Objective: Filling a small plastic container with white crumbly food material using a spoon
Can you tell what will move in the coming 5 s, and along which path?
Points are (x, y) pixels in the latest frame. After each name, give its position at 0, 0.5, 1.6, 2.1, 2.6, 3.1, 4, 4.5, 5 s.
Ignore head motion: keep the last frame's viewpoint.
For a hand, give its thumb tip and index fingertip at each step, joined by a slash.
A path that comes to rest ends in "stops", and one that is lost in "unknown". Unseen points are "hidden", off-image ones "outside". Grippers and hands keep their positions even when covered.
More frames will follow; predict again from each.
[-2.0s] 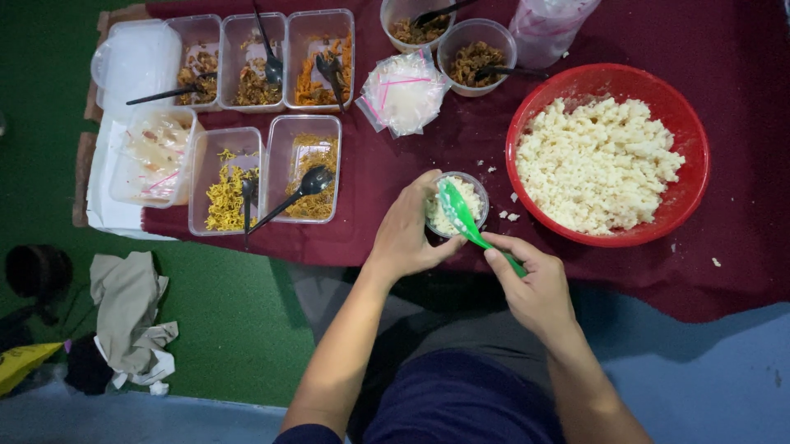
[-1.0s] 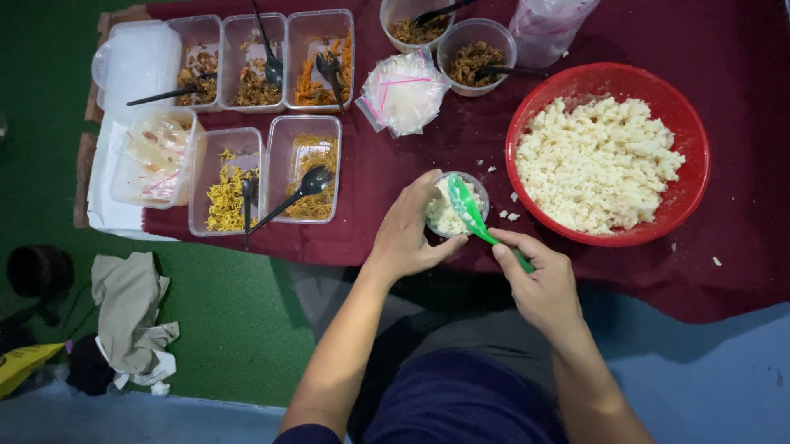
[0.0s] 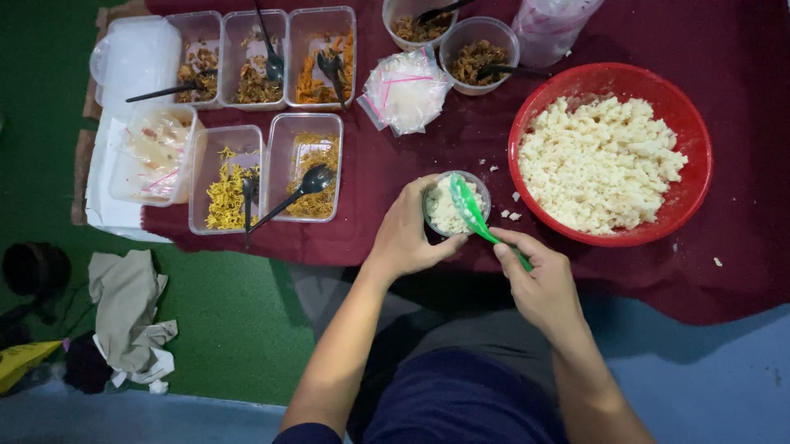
left hand: (466, 243)/(436, 187) (467, 243)/(438, 176) (468, 244)/(441, 175) (468, 243)/(443, 176) (468, 250)/(448, 175) (464, 246)/(442, 175) (467, 253)/(438, 180) (472, 255)/(441, 186) (472, 255)/(441, 186)

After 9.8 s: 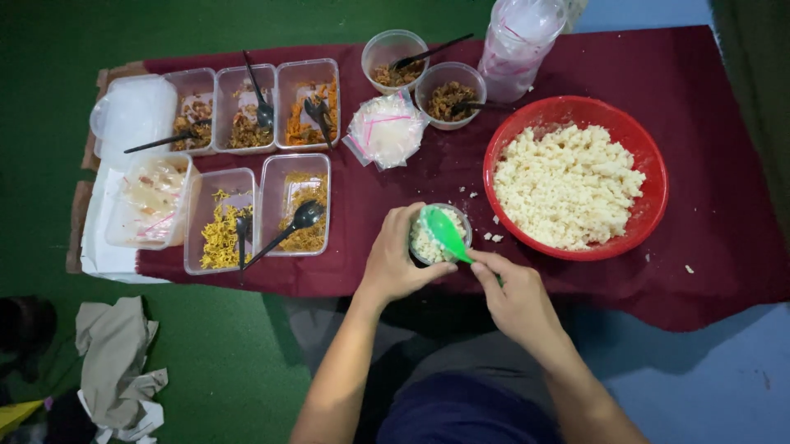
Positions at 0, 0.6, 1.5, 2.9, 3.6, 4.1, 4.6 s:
right hand: (482, 267)/(466, 257) (482, 259)/(466, 247) (469, 278)/(455, 265) (474, 275)/(459, 265) (474, 267)/(460, 256) stops

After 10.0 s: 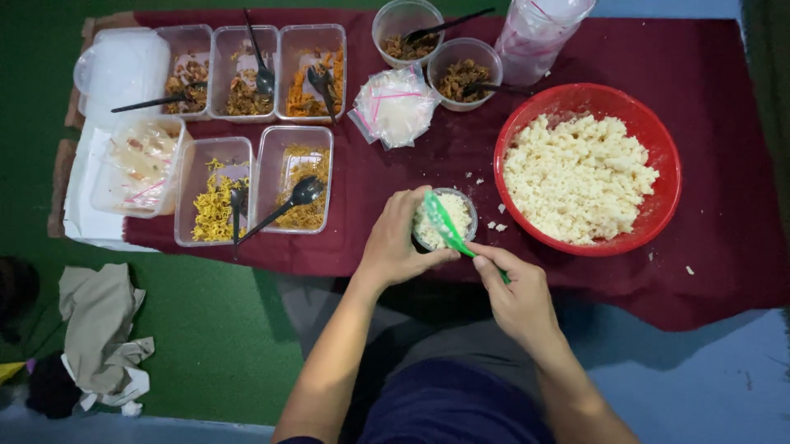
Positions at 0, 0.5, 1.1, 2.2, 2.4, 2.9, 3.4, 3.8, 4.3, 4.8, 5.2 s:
green plastic spoon: (458, 239) (453, 241) (456, 238) (452, 242) (455, 239) (454, 232) (467, 233) (459, 236) (470, 218) (465, 217) (468, 205)
small clear plastic cup of white crumbly food: (444, 221) (445, 220) (445, 218) (444, 219) (444, 221) (440, 216) (438, 219) (437, 221) (443, 210) (449, 204) (447, 200)
left hand: (454, 258)/(431, 186) (450, 256)/(431, 186) (452, 258)/(431, 187) (449, 253)/(430, 186) (449, 256)/(430, 186) (446, 255)/(425, 187) (453, 257)/(427, 188) (445, 257)/(417, 186) (447, 247)/(435, 171) (452, 240)/(439, 167) (456, 239)/(434, 164)
right hand: (478, 257)/(464, 246) (476, 262)/(463, 252) (478, 259)/(465, 249) (475, 261)/(463, 249) (474, 263)/(462, 250) (477, 253)/(465, 243) (485, 252)/(475, 242) (479, 253)/(469, 243) (491, 242)/(477, 228) (485, 231)/(474, 223) (489, 224)/(476, 219)

